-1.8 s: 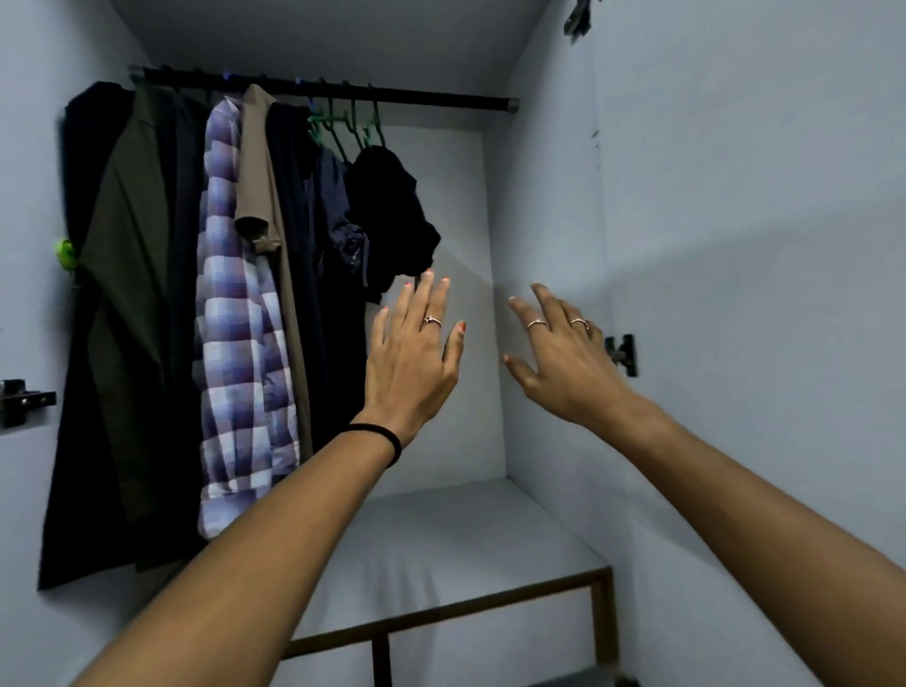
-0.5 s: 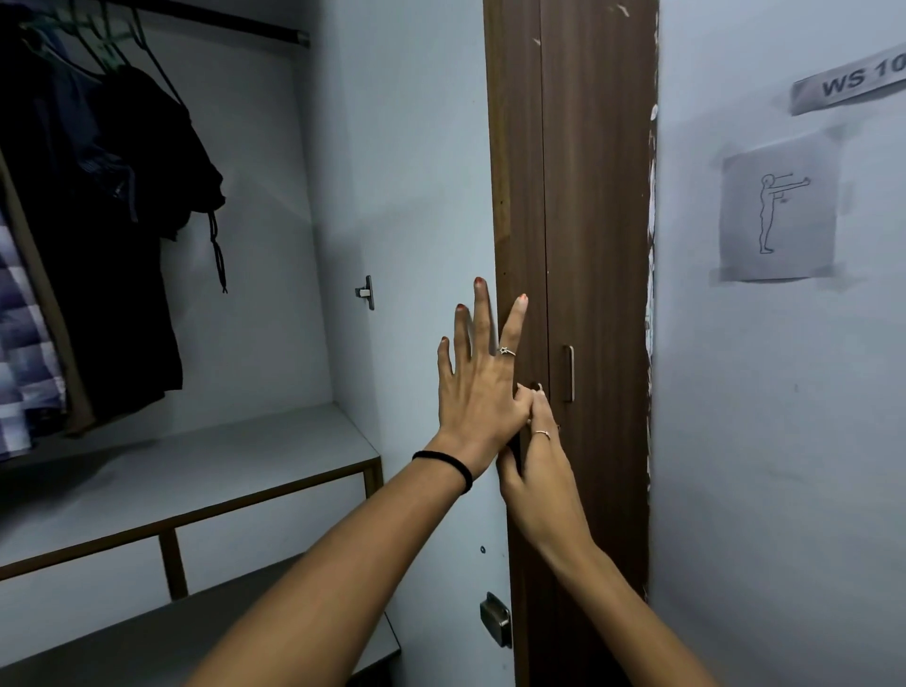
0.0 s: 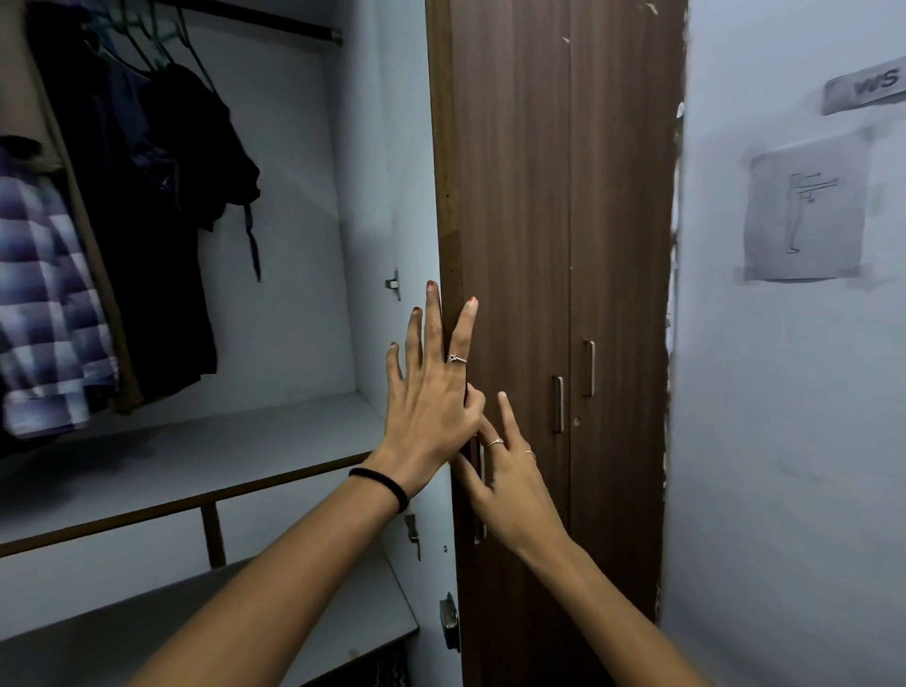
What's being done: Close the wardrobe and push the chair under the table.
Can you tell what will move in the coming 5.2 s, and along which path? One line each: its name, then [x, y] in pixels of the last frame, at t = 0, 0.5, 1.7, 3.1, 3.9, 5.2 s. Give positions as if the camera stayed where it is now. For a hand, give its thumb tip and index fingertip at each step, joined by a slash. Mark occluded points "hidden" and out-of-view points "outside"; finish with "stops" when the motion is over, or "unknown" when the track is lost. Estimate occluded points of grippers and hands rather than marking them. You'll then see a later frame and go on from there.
wooden wardrobe door with keyhole: [433, 340] [336, 360] [301, 339] [306, 362] stops
left hand: [471, 385]/[469, 298] [288, 396]/[265, 331] [172, 373]/[144, 331] outside outside outside
right hand: [450, 451]/[466, 394] [266, 470]/[298, 402] [198, 434]/[206, 440] outside unknown

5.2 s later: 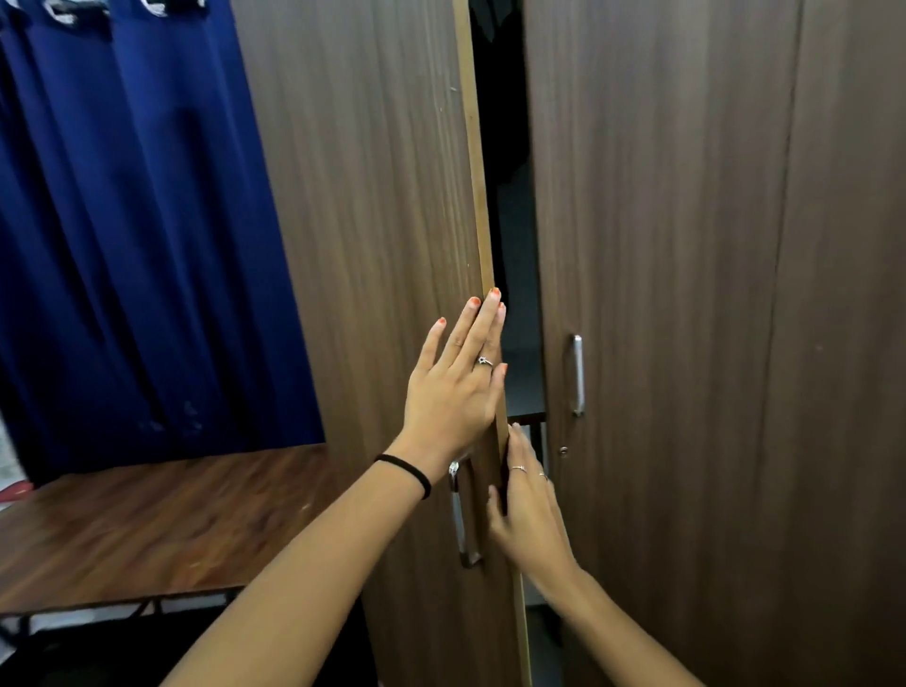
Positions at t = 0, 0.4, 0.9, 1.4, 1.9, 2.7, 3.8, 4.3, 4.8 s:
plain wooden wardrobe door: [401, 312] [428, 294] [435, 291] [433, 295] [442, 296] [442, 296] [442, 296] [442, 296] hidden
left hand: [498, 364]/[493, 305] [545, 332]/[540, 285] [546, 312]/[541, 274] [538, 307]/[538, 272] [544, 311]/[533, 278] [522, 369]/[491, 345] unknown
right hand: [488, 482]/[506, 418] [537, 432]/[557, 374] [536, 406]/[588, 342] [536, 399]/[581, 337] [534, 397]/[579, 338] [554, 384]/[564, 346] outside unknown

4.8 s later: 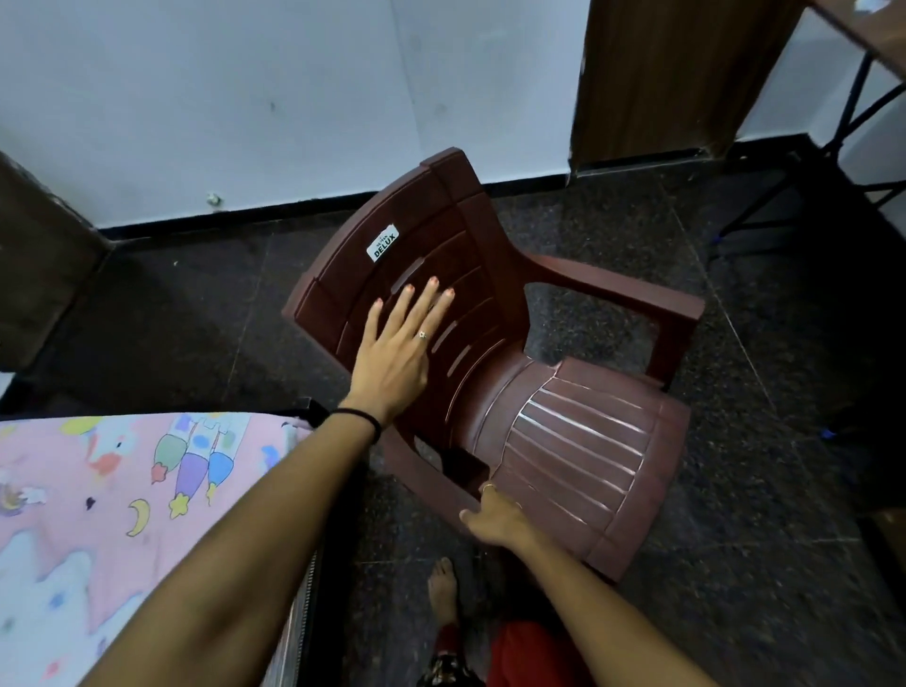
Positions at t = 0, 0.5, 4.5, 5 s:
left hand: [412, 353]/[442, 292] [371, 268]/[381, 218] unknown
right hand: [458, 512]/[484, 493] [435, 472]/[459, 492] unknown

